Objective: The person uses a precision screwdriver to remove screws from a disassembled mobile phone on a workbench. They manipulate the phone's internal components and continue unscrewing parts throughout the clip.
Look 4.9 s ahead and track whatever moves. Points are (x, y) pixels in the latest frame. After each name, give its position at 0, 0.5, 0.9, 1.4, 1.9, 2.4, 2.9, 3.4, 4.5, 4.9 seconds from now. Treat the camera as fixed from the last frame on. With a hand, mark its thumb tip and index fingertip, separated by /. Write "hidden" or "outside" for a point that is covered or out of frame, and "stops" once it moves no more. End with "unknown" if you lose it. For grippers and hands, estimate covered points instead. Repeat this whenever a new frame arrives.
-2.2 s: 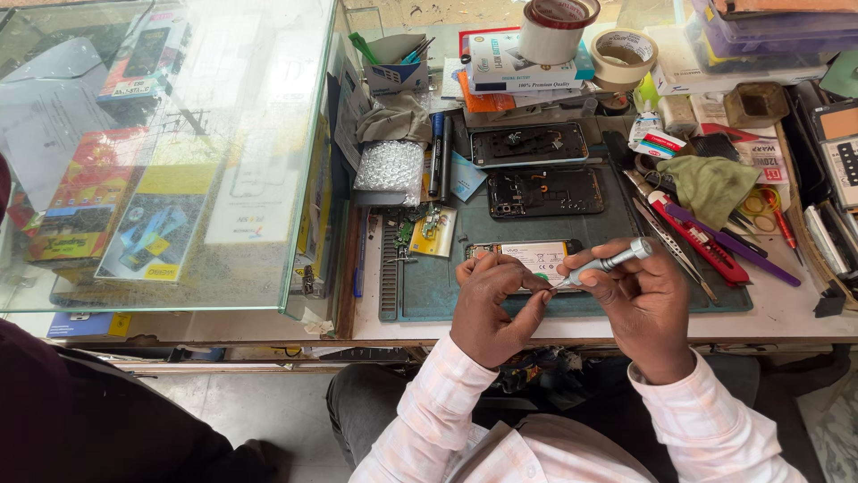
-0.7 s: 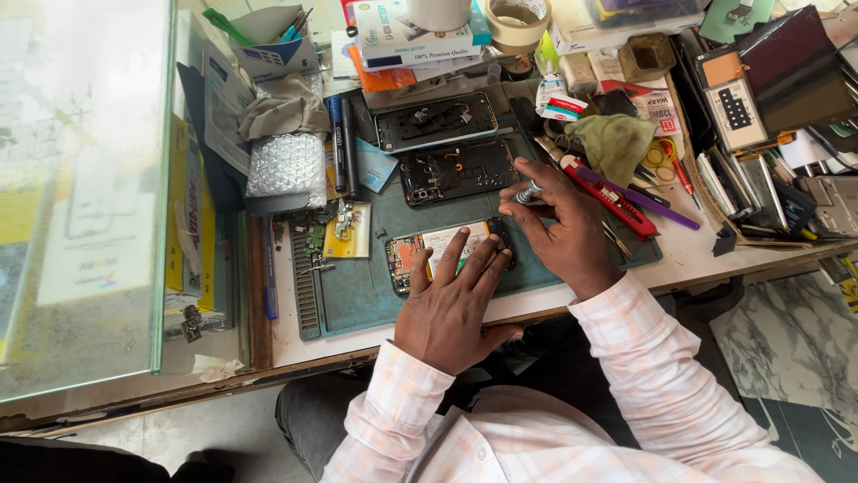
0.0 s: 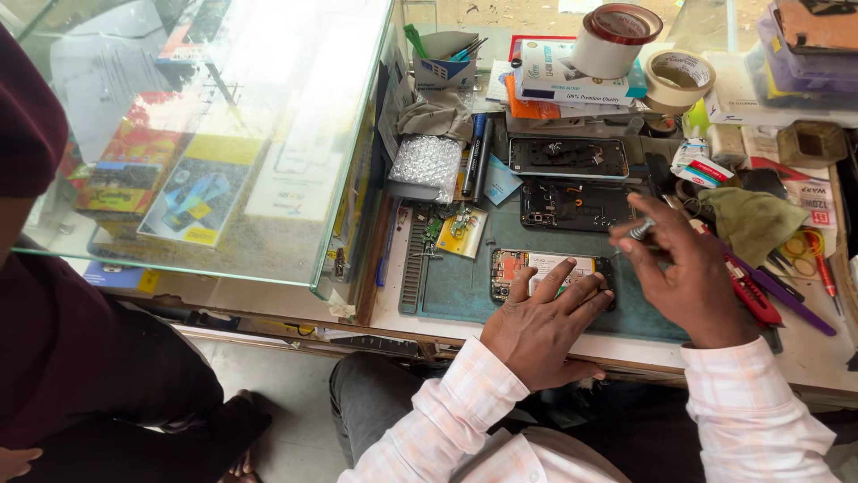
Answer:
silver precision screwdriver: (635, 232) (638, 231) (640, 231) (642, 226) (633, 229) (681, 200) (671, 179) (666, 182) (636, 253) (629, 258)
left hand: (598, 379)/(605, 290) (598, 381)/(604, 292) (596, 378)/(601, 292) (599, 374)/(601, 287) (597, 374)/(604, 289) (598, 368)/(604, 279) (603, 371)/(609, 285) (602, 369)/(607, 284) (570, 292)/(576, 282) (570, 299)/(569, 289)
right hand: (621, 242)/(636, 195) (623, 242)/(631, 193) (621, 244)/(639, 189) (616, 240)/(636, 190) (617, 245)/(630, 191) (655, 214)/(697, 158) (651, 192)/(691, 137) (644, 195)/(681, 144) (621, 263)/(665, 206) (611, 267)/(652, 206)

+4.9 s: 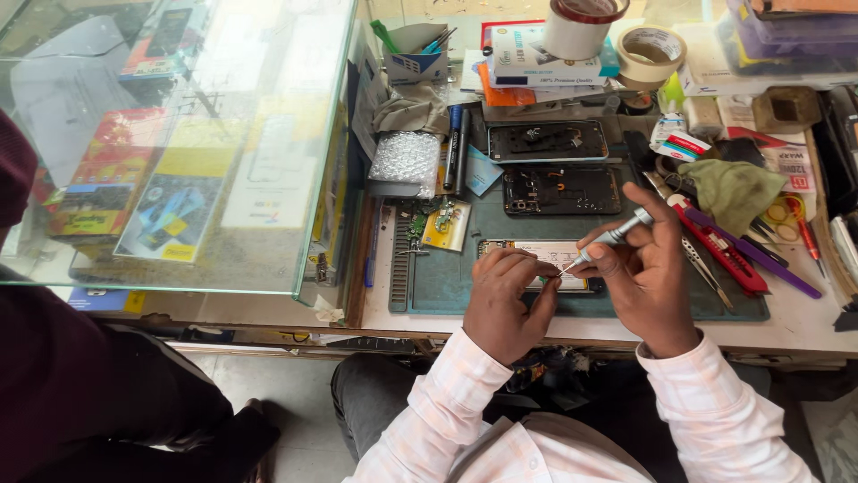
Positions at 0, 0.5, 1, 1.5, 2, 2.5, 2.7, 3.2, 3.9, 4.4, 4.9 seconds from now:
silver precision screwdriver: (610, 239) (611, 242) (608, 249) (609, 256) (609, 260) (609, 263) (610, 264) (655, 241) (651, 263) (642, 268) (628, 275)
left hand: (555, 284)/(554, 274) (556, 283)/(550, 278) (548, 276)/(543, 277) (546, 279)/(542, 274) (548, 280)/(539, 281) (557, 292)/(550, 290) (559, 292)/(549, 289) (578, 299)/(571, 255) (610, 357)/(587, 273) (594, 361)/(588, 273) (594, 362)/(584, 273)
right hand: (593, 250)/(628, 187) (595, 254)/(631, 192) (601, 255)/(631, 212) (602, 262)/(636, 229) (599, 266)/(634, 231) (595, 268)/(633, 231) (594, 272)/(633, 234) (640, 250)/(686, 206) (633, 270)/(671, 230) (622, 274)/(651, 237) (612, 286)/(624, 243)

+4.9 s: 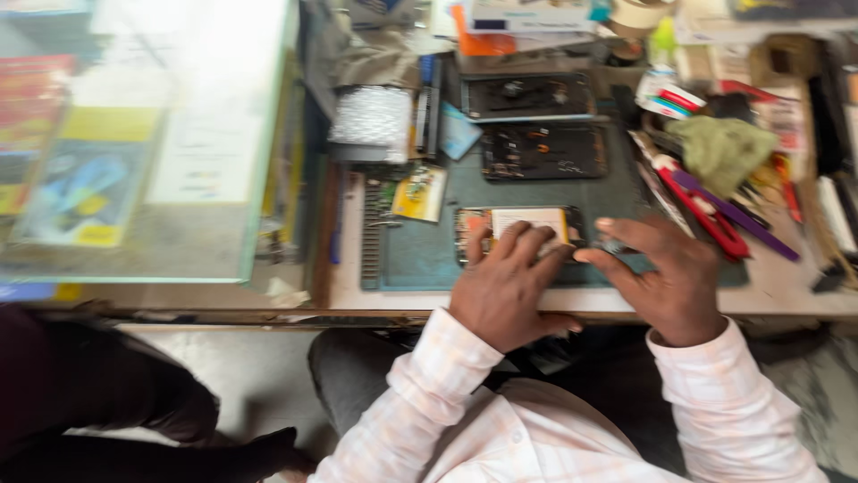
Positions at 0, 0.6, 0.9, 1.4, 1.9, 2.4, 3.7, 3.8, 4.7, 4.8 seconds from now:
silver precision screwdriver: (610, 246) (620, 244) (618, 243) (615, 247) (609, 248) (618, 244) (618, 246) (623, 251) (609, 231) (614, 226)
left hand: (574, 335)/(565, 245) (572, 338)/(564, 252) (575, 340)/(565, 253) (583, 341)/(567, 255) (486, 281)/(501, 207) (492, 259)/(505, 183) (553, 282)/(517, 184) (559, 282)/(527, 185) (544, 303)/(460, 175) (545, 297)/(464, 180)
right hand: (593, 257)/(606, 213) (596, 255)/(610, 206) (595, 256)/(607, 201) (588, 261)/(607, 207) (592, 264)/(608, 211) (599, 262)/(624, 199) (598, 265)/(628, 203) (604, 266)/(627, 207) (588, 246)/(609, 194) (596, 243)/(612, 188)

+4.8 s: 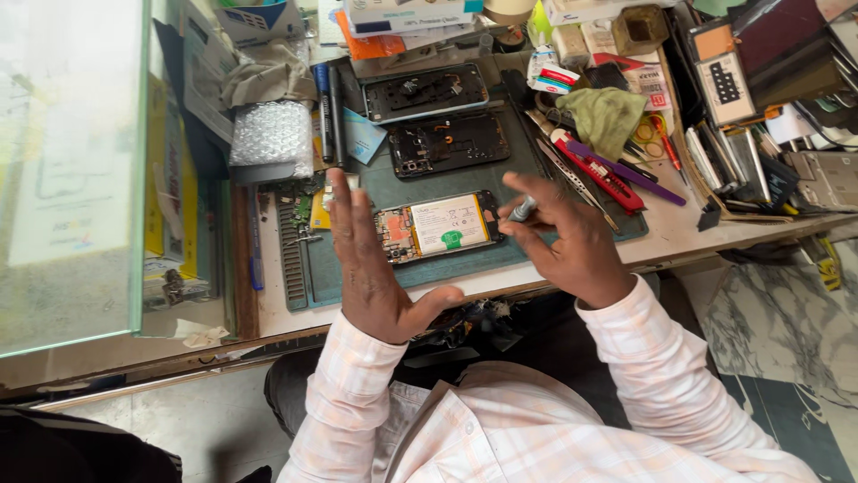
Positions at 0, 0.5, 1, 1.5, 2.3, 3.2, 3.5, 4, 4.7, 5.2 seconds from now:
silver precision screwdriver: (520, 211) (532, 111) (514, 115) (515, 142) (487, 195) (488, 205) (486, 207) (530, 168) (512, 165) (508, 164)
left hand: (462, 293)/(356, 192) (437, 241)/(347, 183) (426, 238)/(381, 174) (418, 236)/(409, 197) (441, 252)/(441, 241) (436, 253)/(434, 244) (438, 251)/(436, 242) (465, 276)/(447, 229) (488, 311)/(467, 228) (489, 312)/(466, 230)
right hand: (508, 229)/(511, 174) (513, 122)/(537, 58) (498, 131)/(511, 77) (491, 157)/(520, 91) (466, 207)/(489, 150) (470, 228)/(494, 174) (470, 227)/(495, 176) (505, 181)/(539, 135) (488, 179)/(509, 126) (486, 179)/(505, 126)

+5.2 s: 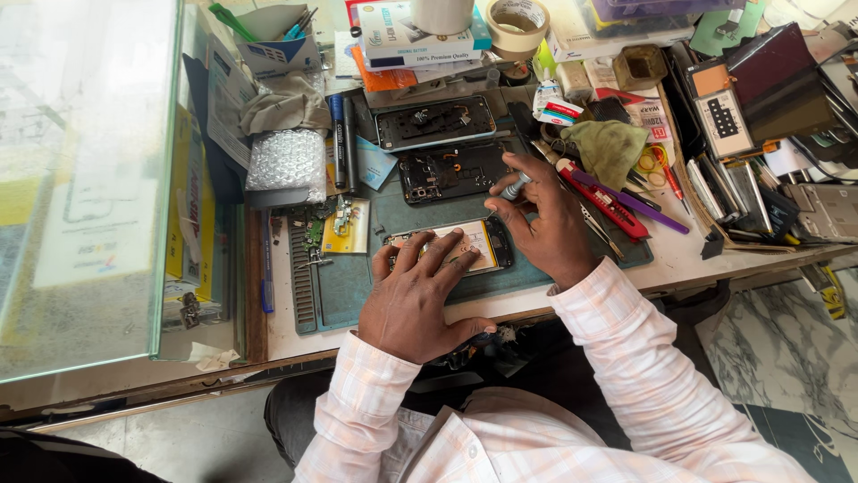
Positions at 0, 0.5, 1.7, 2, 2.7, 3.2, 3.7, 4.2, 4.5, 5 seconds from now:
left hand: (494, 334)/(471, 254) (494, 333)/(471, 253) (491, 333)/(472, 254) (494, 333)/(471, 255) (496, 331)/(476, 253) (499, 334)/(478, 253) (496, 333)/(480, 254) (506, 346)/(471, 240) (481, 278)/(415, 202) (463, 304)/(356, 216)
right hand: (491, 205)/(509, 155) (488, 203)/(509, 154) (485, 203)/(490, 158) (488, 211)/(495, 148) (490, 205)/(490, 157) (491, 206)/(489, 153) (494, 210)/(493, 151) (488, 212)/(497, 147) (489, 212)/(506, 146) (491, 213)/(505, 145)

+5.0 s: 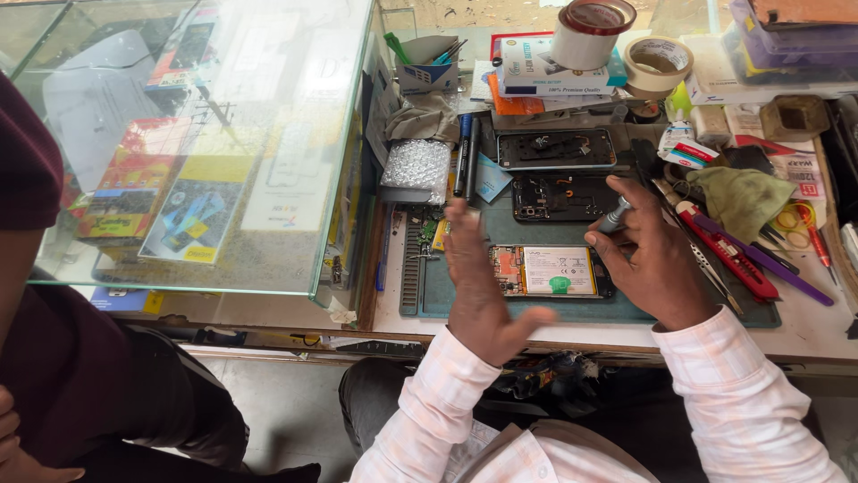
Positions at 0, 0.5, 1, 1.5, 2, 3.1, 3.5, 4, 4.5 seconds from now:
silver precision screwdriver: (610, 220) (597, 221) (618, 222) (635, 166) (624, 175) (588, 256) (583, 258) stops
left hand: (552, 319)/(468, 219) (565, 323)/(497, 229) (583, 324)/(539, 227) (566, 312)/(546, 252) (559, 313)/(543, 255) (538, 293)/(530, 286) (535, 292)/(532, 283) stops
right hand: (590, 241)/(617, 177) (582, 242)/(595, 181) (600, 245)/(619, 180) (613, 181)/(642, 127) (604, 192)/(629, 139) (574, 273)/(608, 216) (571, 276)/(604, 220) stops

